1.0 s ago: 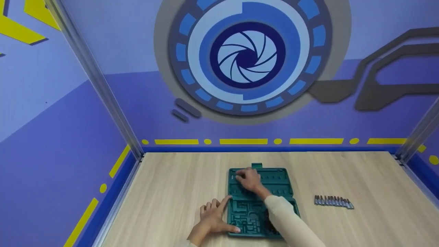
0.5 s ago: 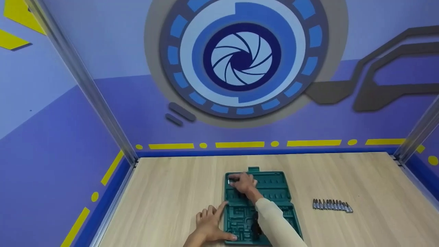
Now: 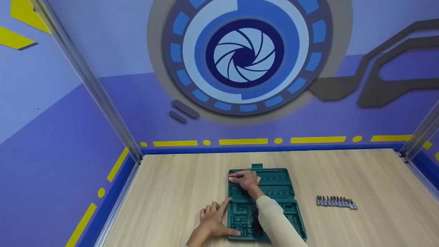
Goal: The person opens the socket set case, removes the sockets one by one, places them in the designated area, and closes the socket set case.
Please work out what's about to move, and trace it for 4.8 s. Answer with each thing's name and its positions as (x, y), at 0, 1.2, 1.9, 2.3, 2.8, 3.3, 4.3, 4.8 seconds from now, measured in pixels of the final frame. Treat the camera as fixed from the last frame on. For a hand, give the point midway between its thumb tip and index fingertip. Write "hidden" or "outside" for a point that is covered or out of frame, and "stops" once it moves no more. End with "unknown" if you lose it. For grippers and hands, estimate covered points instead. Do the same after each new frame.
small silver bit socket: (230, 178) (295, 192) (341, 192) (357, 203) (370, 213) (361, 210) (357, 209) (357, 210)
right hand: (232, 179) (295, 189) (341, 192) (355, 202) (368, 211) (360, 211) (357, 208) (357, 205)

